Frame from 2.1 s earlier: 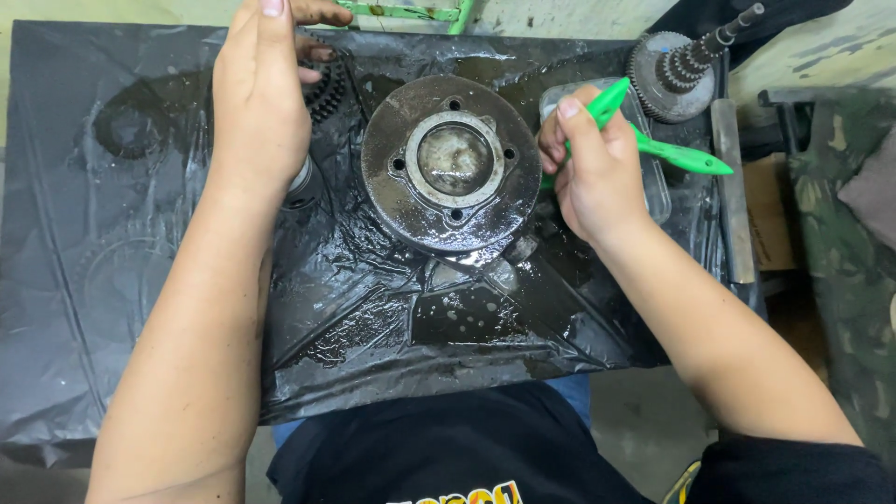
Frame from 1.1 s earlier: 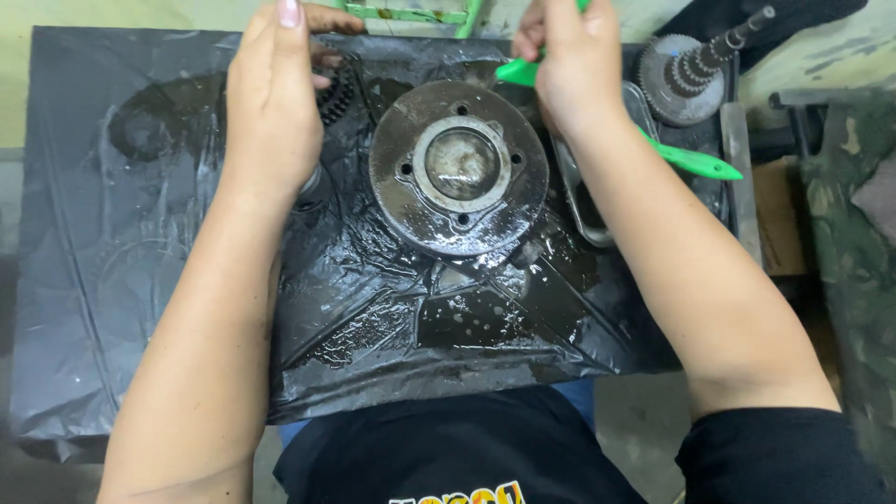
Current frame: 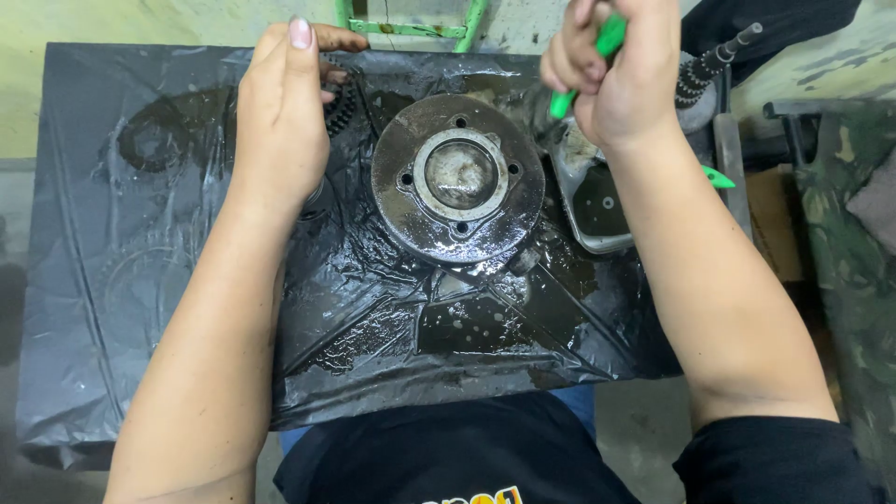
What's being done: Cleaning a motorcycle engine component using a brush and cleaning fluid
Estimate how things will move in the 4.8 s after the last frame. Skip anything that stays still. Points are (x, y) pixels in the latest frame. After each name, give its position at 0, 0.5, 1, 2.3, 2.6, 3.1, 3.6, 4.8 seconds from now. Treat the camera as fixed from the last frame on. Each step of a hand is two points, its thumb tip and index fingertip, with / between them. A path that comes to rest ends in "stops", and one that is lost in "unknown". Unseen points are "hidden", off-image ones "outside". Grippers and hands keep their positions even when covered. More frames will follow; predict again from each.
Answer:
green brush with dirty gray bristles: (571, 91) (579, 95) (654, 64) (612, 293) (586, 267) (579, 163) (530, 103) hidden
right hand: outside/(579, 28) outside/(596, 41) outside/(752, 19) (619, 216)/(641, 264) (609, 192)/(625, 241) (576, 97)/(583, 146) (545, 10)/(547, 63) unknown

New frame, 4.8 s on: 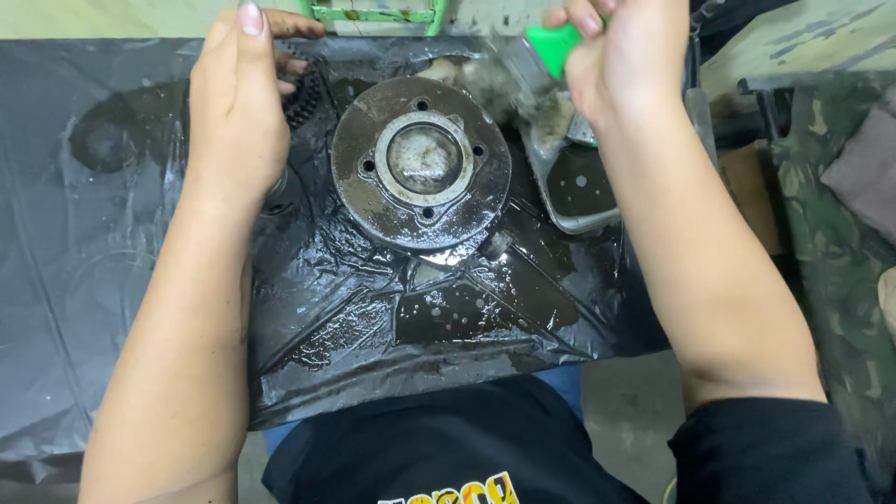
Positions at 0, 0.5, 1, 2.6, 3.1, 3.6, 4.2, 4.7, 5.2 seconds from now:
green brush with dirty gray bristles: hidden (580, 183) (532, 262) hidden hidden hidden (640, 83) stops
green brush with cream bristles: (599, 136) (599, 136) (599, 136) (599, 136) (599, 136) (599, 136) (599, 136) (622, 135) (660, 129)

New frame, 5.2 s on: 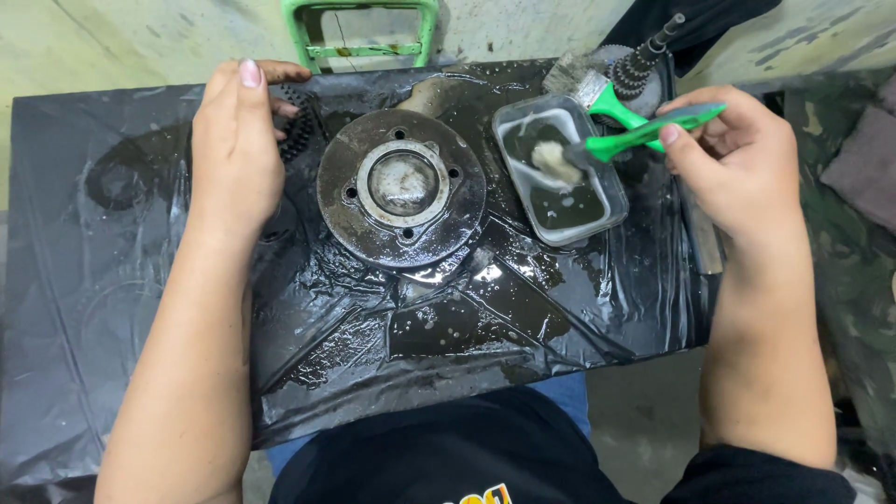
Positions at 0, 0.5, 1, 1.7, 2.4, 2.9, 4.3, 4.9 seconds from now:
green brush with cream bristles: (616, 144) (598, 166) (659, 133) (658, 132) (641, 149) (639, 144) (643, 140) (646, 150)
right hand: (663, 129)/(664, 117) (602, 151)/(616, 156) (712, 97)/(662, 118) (742, 89)/(677, 126) (700, 98)/(668, 142) (689, 100)/(662, 141) (696, 109)/(660, 136) (714, 109)/(663, 146)

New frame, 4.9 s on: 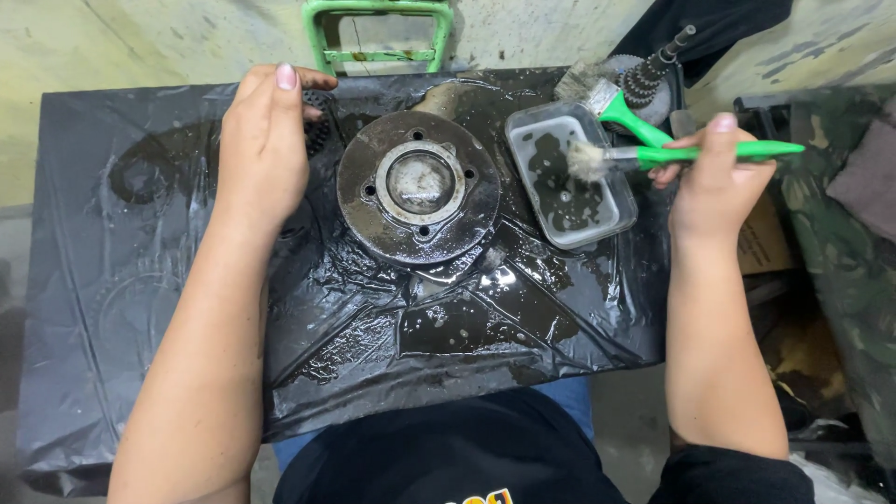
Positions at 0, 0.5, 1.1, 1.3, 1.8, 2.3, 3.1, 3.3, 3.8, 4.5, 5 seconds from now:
green brush with cream bristles: (658, 155) (665, 152) (647, 178) (597, 249) (580, 242) (566, 258) (498, 319) (515, 314) (524, 315) (567, 251) (544, 283)
right hand: (724, 118)/(673, 154) (719, 114)/(680, 146) (715, 152)/(659, 163) (645, 226)/(608, 228) (612, 226)/(583, 227) (602, 264)/(573, 261) (532, 331)/(512, 323) (540, 329)/(528, 323) (547, 326)/(538, 328) (598, 264)/(579, 272) (577, 297)/(554, 287)

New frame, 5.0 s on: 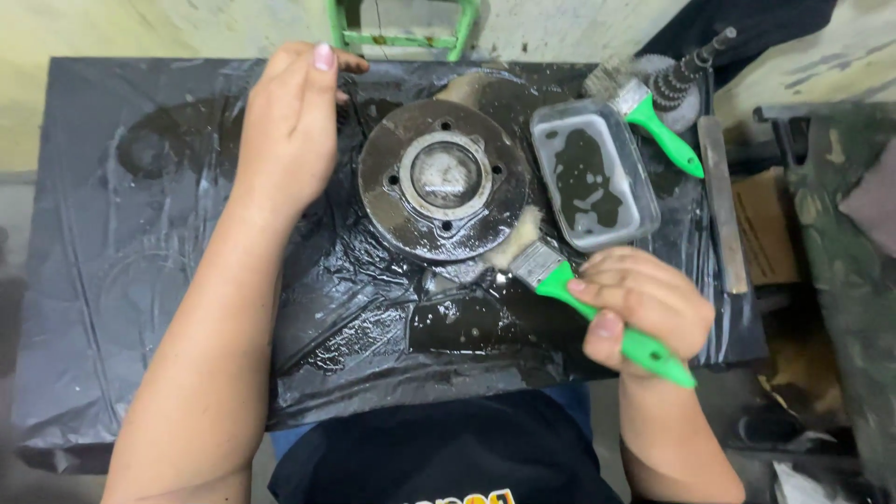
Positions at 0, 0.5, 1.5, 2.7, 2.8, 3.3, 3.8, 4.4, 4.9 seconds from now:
green brush with cream bristles: (568, 288) (596, 257) (558, 293) (605, 235) (605, 238) (596, 249) (594, 232) (594, 236) (576, 282)
right hand: (604, 305)/(577, 292) (630, 274)/(601, 272) (584, 305)/(560, 300) (608, 209)/(573, 213) (604, 211)/(569, 218) (602, 216)/(570, 225) (605, 211)/(574, 217) (606, 216)/(578, 222) (583, 253)/(554, 256)

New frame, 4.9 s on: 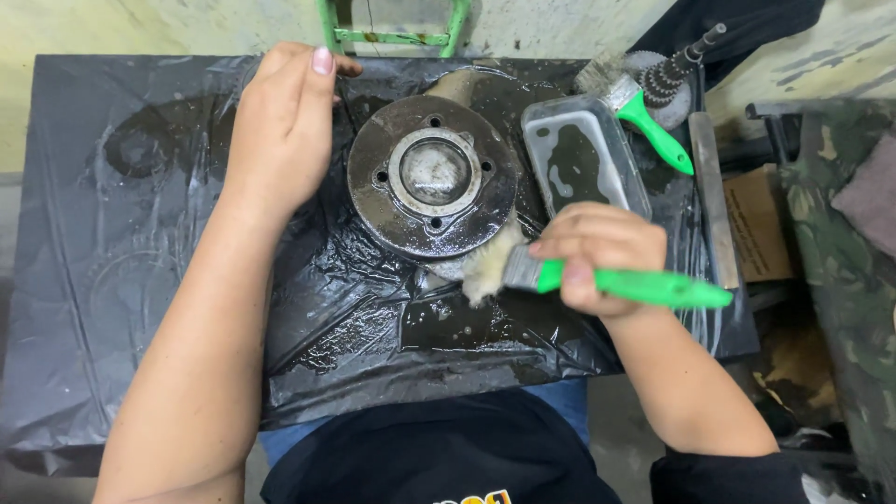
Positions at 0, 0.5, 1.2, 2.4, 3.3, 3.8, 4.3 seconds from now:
green brush with cream bristles: (567, 277) (581, 241) (574, 262) (573, 276) (538, 314) (608, 250) (645, 206)
right hand: (573, 248)/(545, 251) (594, 215)/(566, 220) (585, 236)/(561, 240) (579, 249)/(549, 246) (535, 306)/(520, 285) (619, 230)/(581, 223) (657, 170)/(615, 177)

